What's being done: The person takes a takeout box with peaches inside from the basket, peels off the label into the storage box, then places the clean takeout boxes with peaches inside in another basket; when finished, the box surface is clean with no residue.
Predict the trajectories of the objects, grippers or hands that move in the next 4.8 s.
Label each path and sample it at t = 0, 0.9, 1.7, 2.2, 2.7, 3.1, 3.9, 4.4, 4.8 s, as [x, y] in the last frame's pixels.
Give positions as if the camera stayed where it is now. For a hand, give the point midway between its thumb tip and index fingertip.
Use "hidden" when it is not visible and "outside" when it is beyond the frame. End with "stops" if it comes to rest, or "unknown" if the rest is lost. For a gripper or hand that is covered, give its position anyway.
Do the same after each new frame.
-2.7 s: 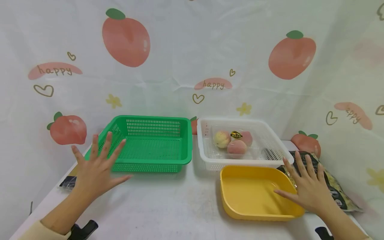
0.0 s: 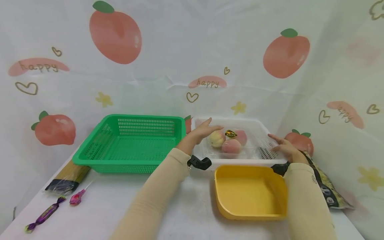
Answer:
clear plastic takeout box of peaches: [229, 141] [229, 141] [229, 142] [231, 141] [232, 140] [232, 139] [232, 131] [226, 133] [217, 146]
black and gold label sticker: [231, 134] [231, 134] [231, 134] [232, 133] [235, 132] [235, 132] [235, 122] [226, 123] [218, 136]
left hand: [215, 122] [209, 130] [207, 134] [210, 133] [212, 130] [212, 128] [208, 119] [194, 123] [178, 134]

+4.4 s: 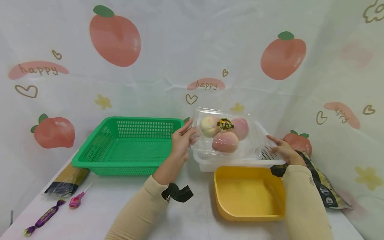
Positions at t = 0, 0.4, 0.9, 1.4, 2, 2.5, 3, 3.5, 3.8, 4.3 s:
clear plastic takeout box of peaches: [224, 134] [215, 147] [202, 176] [181, 203] [173, 212] [176, 211] stops
black and gold label sticker: [225, 124] [217, 137] [202, 165] [183, 196] [174, 204] [176, 202] [179, 199] stops
left hand: [193, 124] [177, 135] [159, 159] [137, 189] [129, 209] [133, 208] [135, 200] [142, 189] [146, 186] unknown
right hand: [268, 144] [268, 144] [267, 144] [267, 144] [267, 144] [268, 144] [270, 137] [260, 136] [244, 137] [211, 147]

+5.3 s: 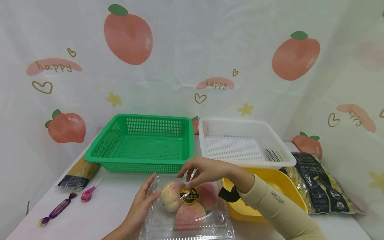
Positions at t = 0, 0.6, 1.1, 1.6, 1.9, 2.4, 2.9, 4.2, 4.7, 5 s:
black and gold label sticker: [189, 195] [190, 196] [190, 196] [189, 196] [189, 196] [190, 196] [190, 196] [185, 191] [196, 180] [206, 175]
right hand: [181, 185] [180, 192] [180, 193] [183, 193] [184, 192] [185, 191] [186, 191] [186, 188] [197, 177] [208, 173]

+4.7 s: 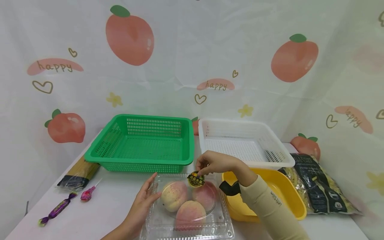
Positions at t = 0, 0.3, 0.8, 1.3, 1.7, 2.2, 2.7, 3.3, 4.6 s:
black and gold label sticker: [196, 179] [206, 175] [221, 175] [232, 177] [238, 180] [240, 186] [241, 190] [243, 189] [232, 186]
right hand: [197, 177] [208, 173] [224, 175] [234, 176] [240, 179] [243, 185] [243, 186] [243, 186] [229, 167]

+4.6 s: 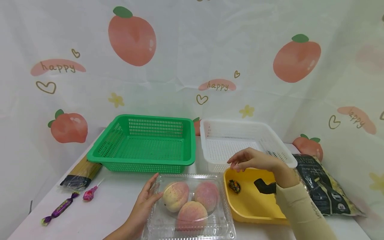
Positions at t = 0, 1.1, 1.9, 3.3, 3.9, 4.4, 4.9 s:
clear plastic takeout box of peaches: hidden [190, 206] hidden hidden [190, 206] [189, 207] [181, 212]
right hand: [231, 168] [194, 137] [181, 122] [188, 130] stops

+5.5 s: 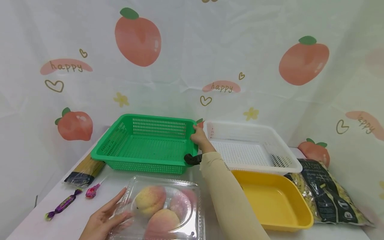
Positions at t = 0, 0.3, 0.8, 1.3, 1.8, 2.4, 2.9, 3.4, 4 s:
clear plastic takeout box of peaches: [164, 212] [150, 206] [138, 191] [139, 164] [140, 141] [147, 132] [154, 134] [159, 135] [163, 137]
left hand: [124, 200] [107, 197] [87, 184] [88, 161] [95, 139] [107, 124] [125, 122] [135, 122] [141, 120]

